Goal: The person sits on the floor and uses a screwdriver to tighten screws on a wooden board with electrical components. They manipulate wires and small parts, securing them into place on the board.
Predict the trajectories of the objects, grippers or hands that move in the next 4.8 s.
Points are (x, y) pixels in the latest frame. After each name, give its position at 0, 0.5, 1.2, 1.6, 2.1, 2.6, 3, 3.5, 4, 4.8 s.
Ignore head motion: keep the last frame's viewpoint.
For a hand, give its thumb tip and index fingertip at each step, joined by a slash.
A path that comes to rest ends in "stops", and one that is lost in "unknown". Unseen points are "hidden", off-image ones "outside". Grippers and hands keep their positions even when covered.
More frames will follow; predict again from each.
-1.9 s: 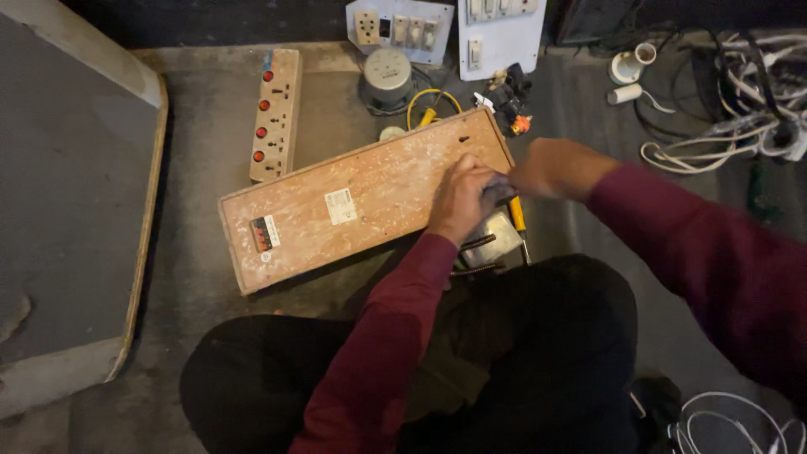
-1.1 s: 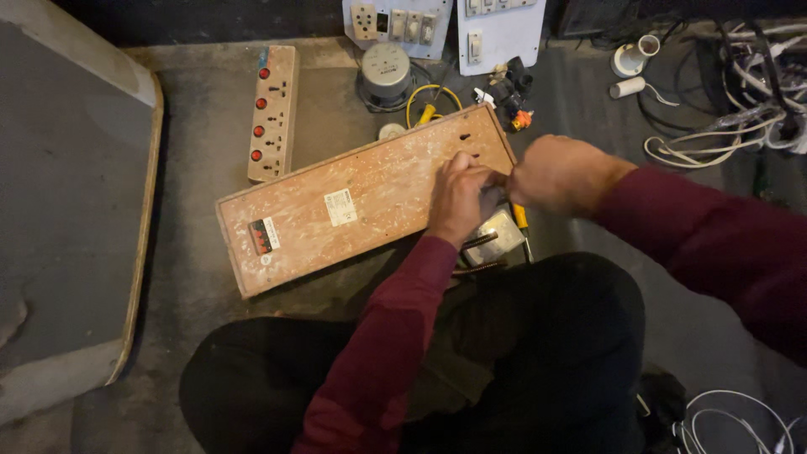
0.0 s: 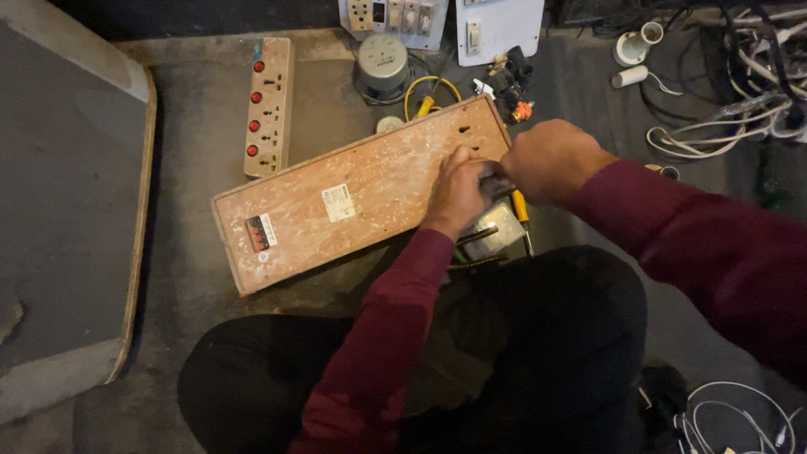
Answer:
right hand: (527, 181)/(535, 179) (516, 182)/(528, 182) (533, 185)/(541, 180) (519, 168)/(538, 164) (506, 168)/(525, 156) (519, 182)/(534, 178) (518, 175)/(528, 174) (515, 172)/(546, 173) (527, 170)/(544, 175) (526, 172)/(542, 174)

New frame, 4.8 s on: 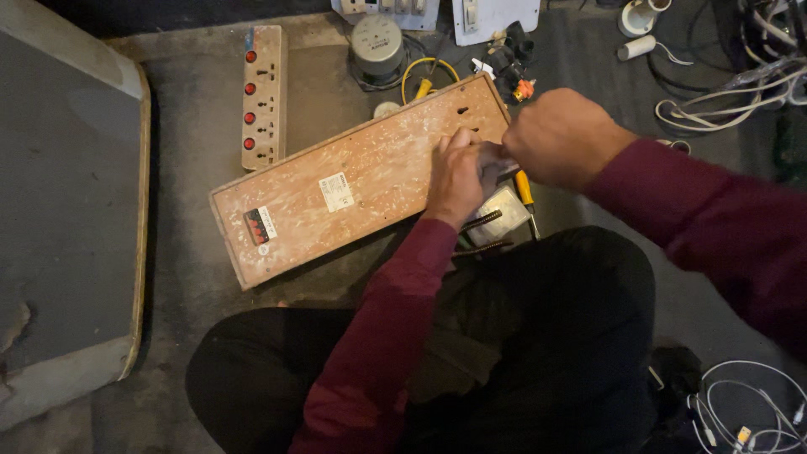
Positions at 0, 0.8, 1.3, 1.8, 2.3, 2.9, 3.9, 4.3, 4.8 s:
screwdriver: (499, 149) (501, 148) (507, 151) (517, 150) (508, 147) (506, 149) (512, 143) (508, 148) (501, 147)
left hand: (497, 165)/(507, 154) (497, 165)/(507, 152) (486, 161)/(501, 153) (499, 163)/(514, 153) (517, 167)/(503, 155) (509, 164)/(499, 155) (509, 159)/(509, 150) (501, 164)/(507, 153) (501, 158)/(500, 154)
right hand: (528, 152)/(545, 153) (515, 147)/(529, 145) (531, 156)/(537, 152) (520, 152)/(555, 141) (522, 159)/(538, 146) (532, 152)/(544, 152) (539, 148)/(555, 151) (527, 159)/(539, 158) (525, 157)/(544, 159)

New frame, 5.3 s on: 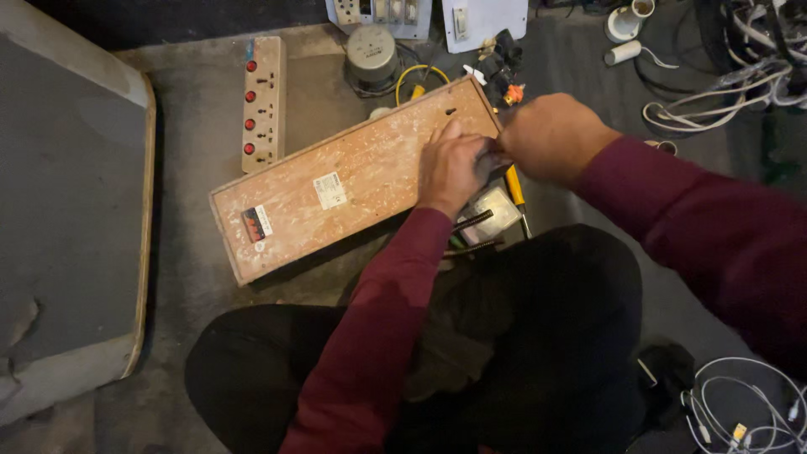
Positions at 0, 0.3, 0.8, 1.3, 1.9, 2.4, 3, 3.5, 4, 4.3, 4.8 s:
left hand: (498, 157)/(490, 148) (500, 161)/(502, 148) (487, 155)/(496, 148) (495, 155)/(485, 153) (493, 151)/(496, 139) (482, 154)/(497, 142) (494, 155)/(495, 150) (492, 156)/(491, 148) (496, 157)/(499, 145) (490, 162)/(493, 152) (478, 156)/(485, 155)
right hand: (513, 156)/(526, 152) (497, 154)/(532, 137) (520, 152)/(530, 150) (518, 152)/(525, 145) (514, 156)/(534, 154) (521, 149)/(531, 152) (498, 160)/(536, 141) (513, 150)/(521, 147) (501, 150)/(521, 132) (500, 144)/(514, 142) (513, 150)/(523, 144)

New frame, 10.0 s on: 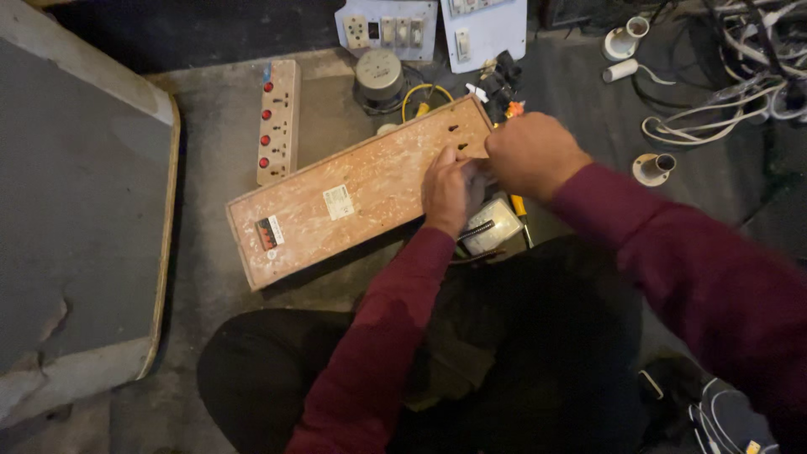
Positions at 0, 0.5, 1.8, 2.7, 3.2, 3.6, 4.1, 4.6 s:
left hand: (480, 173)/(490, 165) (498, 169)/(491, 162) (482, 172)/(492, 160) stops
right hand: (506, 162)/(513, 158) (506, 170)/(488, 145) (499, 164)/(516, 156) (497, 158)/(494, 150) (505, 162)/(518, 157) (514, 166)/(508, 164) (502, 156)/(522, 154) (512, 162)/(522, 160)

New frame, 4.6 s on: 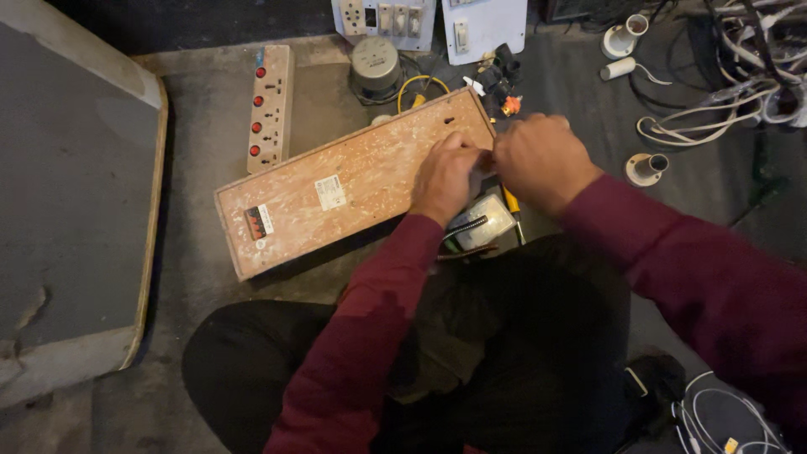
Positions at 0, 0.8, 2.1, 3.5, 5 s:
right hand: (507, 157)/(517, 155) (486, 149)/(503, 144) (495, 160)/(517, 157) (501, 147)/(517, 143) (489, 159)/(492, 144)

